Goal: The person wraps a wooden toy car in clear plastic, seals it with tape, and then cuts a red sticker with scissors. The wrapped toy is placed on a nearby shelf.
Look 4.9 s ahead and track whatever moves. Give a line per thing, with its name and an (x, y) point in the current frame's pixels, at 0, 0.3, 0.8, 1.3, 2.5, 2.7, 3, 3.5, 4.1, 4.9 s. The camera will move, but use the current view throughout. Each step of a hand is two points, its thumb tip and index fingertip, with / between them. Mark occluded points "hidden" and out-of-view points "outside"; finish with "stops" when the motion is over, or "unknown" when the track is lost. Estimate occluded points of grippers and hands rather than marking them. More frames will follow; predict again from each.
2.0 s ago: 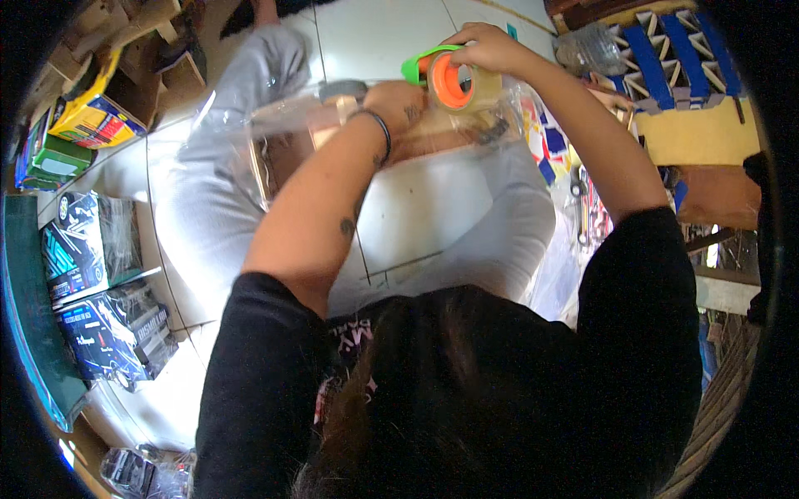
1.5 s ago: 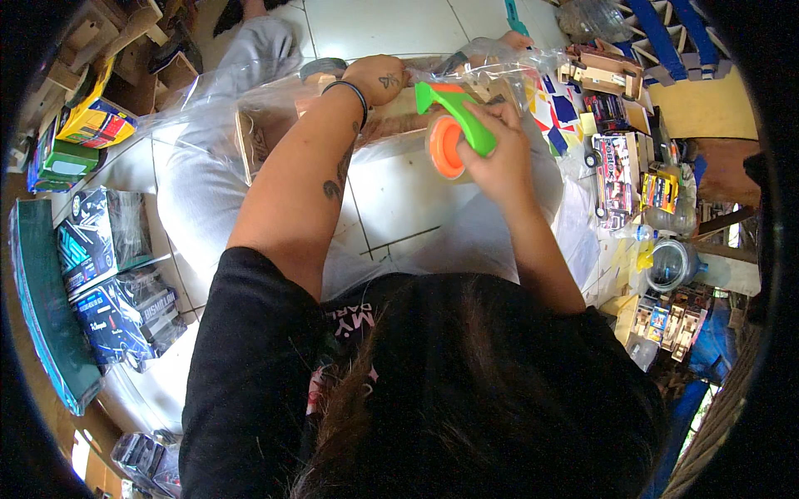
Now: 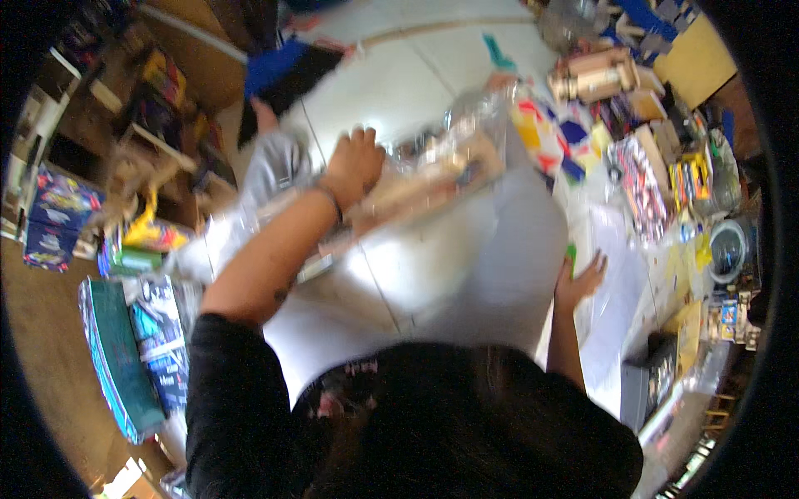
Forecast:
yellow wooden toy bus in clear plastic: (393, 187) (400, 182) (380, 169) (441, 236) (413, 335) (412, 324) (417, 313) (424, 305) (422, 306) (401, 361)
green and orange tape dispenser: (571, 256) (562, 282) stops
left hand: (372, 168)/(368, 150) (405, 162)/(390, 176) (285, 100)/(347, 114) (341, 255)/(370, 229) (342, 134)/(337, 42) unknown
right hand: (569, 261)/(595, 254) (362, 241)/(416, 210) (429, 77)/(411, 85) (466, 127)/(435, 127) (406, 108)/(392, 50) unknown

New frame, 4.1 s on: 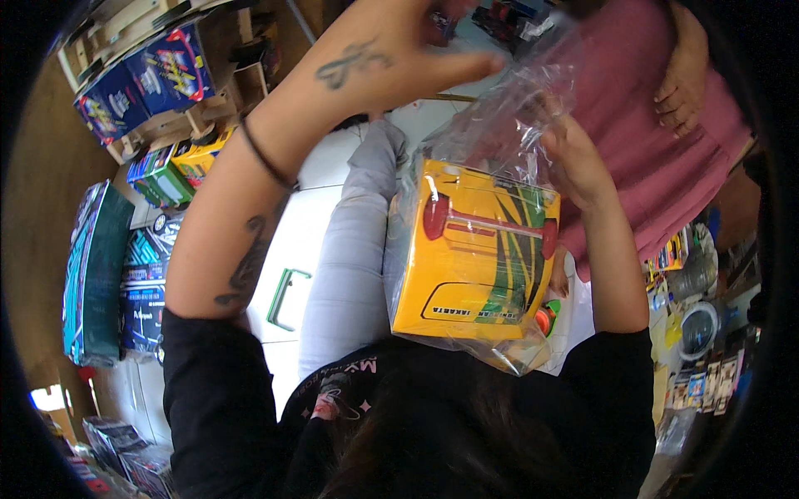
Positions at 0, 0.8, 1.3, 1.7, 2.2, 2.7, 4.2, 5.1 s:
yellow wooden toy bus in clear plastic: (474, 249) (475, 258) (482, 255) (478, 258) (471, 248) (477, 234) (478, 219) (472, 199)
green and orange tape dispenser: (546, 319) (546, 319) (546, 319) (546, 319) (546, 319) (537, 315) (510, 187) (576, 230)
left hand: (496, 66)/(477, 19) (516, 173)/(540, 102) (451, 303)/(498, 269) (450, 318)/(501, 320) (451, 304)/(497, 256) (455, 294)/(488, 255) (463, 282)/(492, 240) (436, 281)/(468, 241)
right hand: (533, 130)/(517, 94) (492, 129)/(474, 114) (518, 174)/(494, 174) (495, 299)/(467, 254) (491, 357)/(474, 329) (529, 323)/(528, 334) (564, 203)/(482, 170) (599, 252)/(576, 227)

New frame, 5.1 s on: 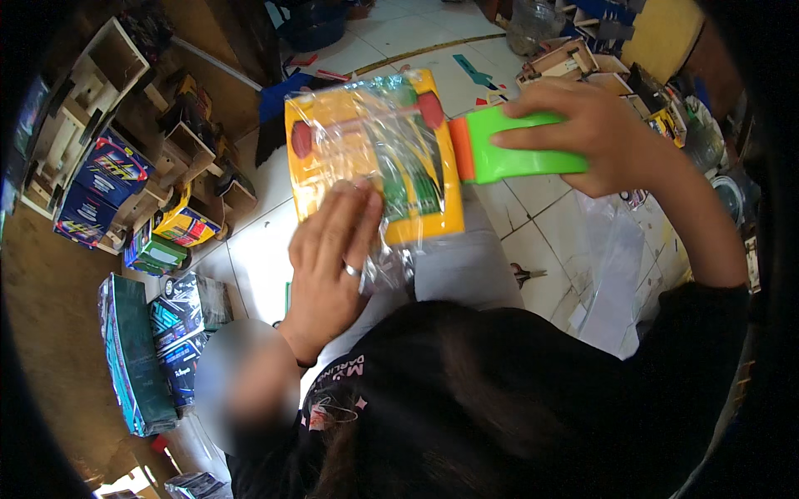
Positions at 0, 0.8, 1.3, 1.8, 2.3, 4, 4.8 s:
yellow wooden toy bus in clear plastic: (375, 162) (337, 121) (347, 134) (400, 172) (391, 162) (380, 165) (370, 167)
green and orange tape dispenser: (518, 145) (519, 216) (519, 216) (519, 216) (519, 216) (519, 216) hidden
left hand: (379, 253)/(379, 206) (383, 35)/(343, 42) (350, 30)/(362, 73) (330, 144)/(324, 122) (314, 132)/(291, 109) (371, 213)/(318, 110) (381, 224)/(372, 130)
right hand: (559, 159)/(513, 141) (511, 167)/(525, 151) (449, 96)/(413, 87) (438, 41)/(407, 35) (407, 50)/(370, 15) (361, 32)/outside (382, 294)/(366, 217)

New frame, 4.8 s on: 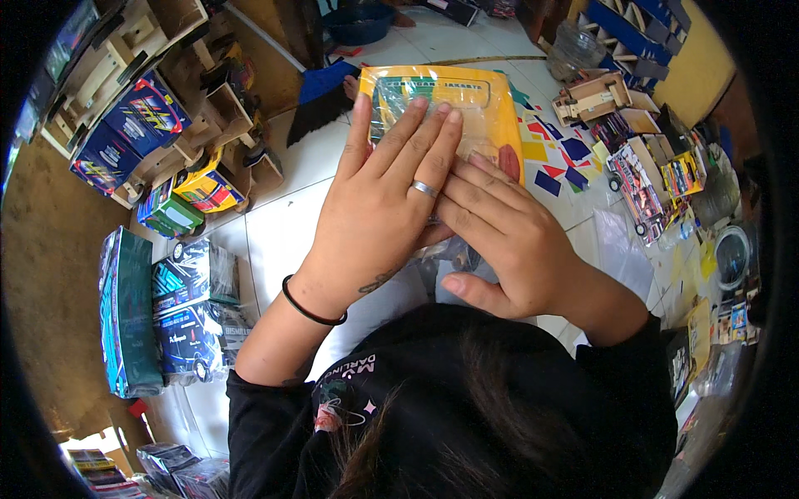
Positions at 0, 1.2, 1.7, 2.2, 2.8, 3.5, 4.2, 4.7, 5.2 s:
yellow wooden toy bus in clear plastic: (439, 150) (442, 145) (455, 175) (433, 158) (424, 169) (465, 141) (404, 247) (449, 108) (363, 181)
green and orange tape dispenser: hidden (620, 74) (345, 130) (553, 157) (564, 210) (545, 255) (558, 237) stops
left hand: (436, 209)/(452, 114) (448, 213)/(458, 164) (448, 226)/(458, 174) (435, 231)/(447, 190) (420, 249)/(416, 218) (554, 311)/(534, 233) (369, 163)/(403, 178) (376, 98)/(344, 59) (439, 236)/(426, 195)
right hand: (436, 274)/(432, 196) (643, 92)/(645, 60) (277, 140)/(237, 139) (636, 186)/(579, 144) (594, 245)/(565, 225) (552, 251)/(562, 247) (461, 165)/(424, 173) (449, 38)/(418, 61) (333, 134)/(349, 143)

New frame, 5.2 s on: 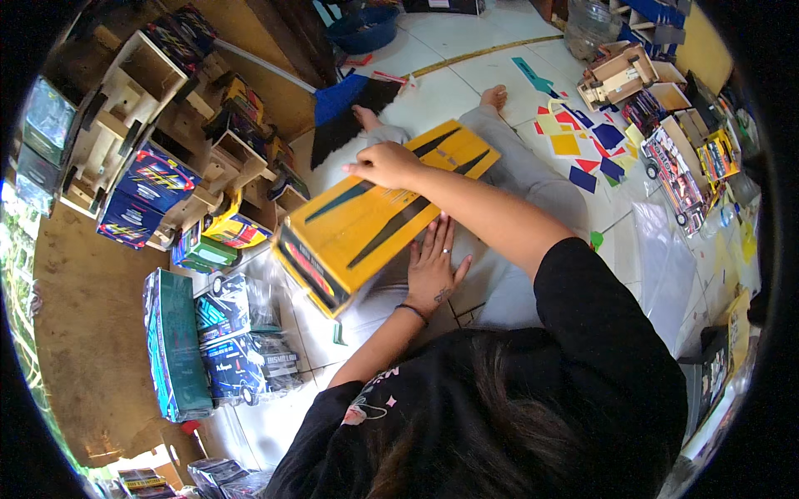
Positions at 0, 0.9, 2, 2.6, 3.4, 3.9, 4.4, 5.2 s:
yellow wooden toy bus in clear plastic: (378, 218) (390, 211) (459, 270) (450, 278) (445, 286) (443, 291) (448, 290) (453, 278)
left hand: (469, 257)/(451, 217) (316, 204)/(338, 211) (436, 302)/(438, 289) (446, 289)/(439, 276) (453, 290)/(448, 285) (449, 286)/(442, 284) (442, 290)/(432, 285) (415, 292)/(411, 289)
right hand: (344, 167)/(364, 171) (461, 214)/(480, 194) (511, 287)/(511, 269) (494, 296)/(493, 252) (494, 301)/(483, 287) (504, 275)/(480, 272) (526, 246)/(506, 239) (514, 277)/(516, 264)

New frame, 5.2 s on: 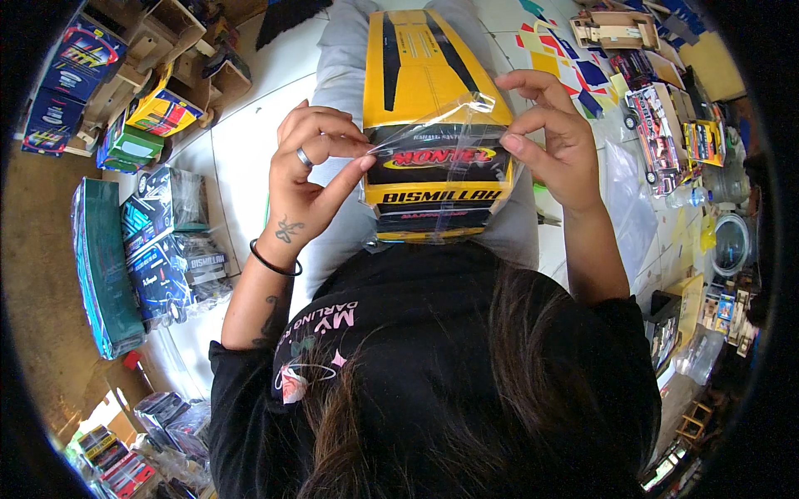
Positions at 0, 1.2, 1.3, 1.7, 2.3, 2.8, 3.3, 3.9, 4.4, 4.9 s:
left hand: (370, 159)/(365, 153) (453, 112)/(445, 102) (459, 115)/(449, 102) (466, 104)/(459, 95) (374, 164)/(365, 151) (453, 109)/(440, 106) (446, 91)/(456, 97) (441, 109)/(430, 101) (451, 101)/(453, 112) (441, 123)/(431, 108)
right hand: (503, 154)/(507, 138) (502, 83)/(498, 79) (502, 96)/(501, 85) (487, 117)/(490, 108) (503, 164)/(505, 150) (474, 100)/(474, 96) (486, 116)/(475, 92) (476, 111)/(473, 107) (475, 124)/(472, 103) (472, 127)/(471, 110)

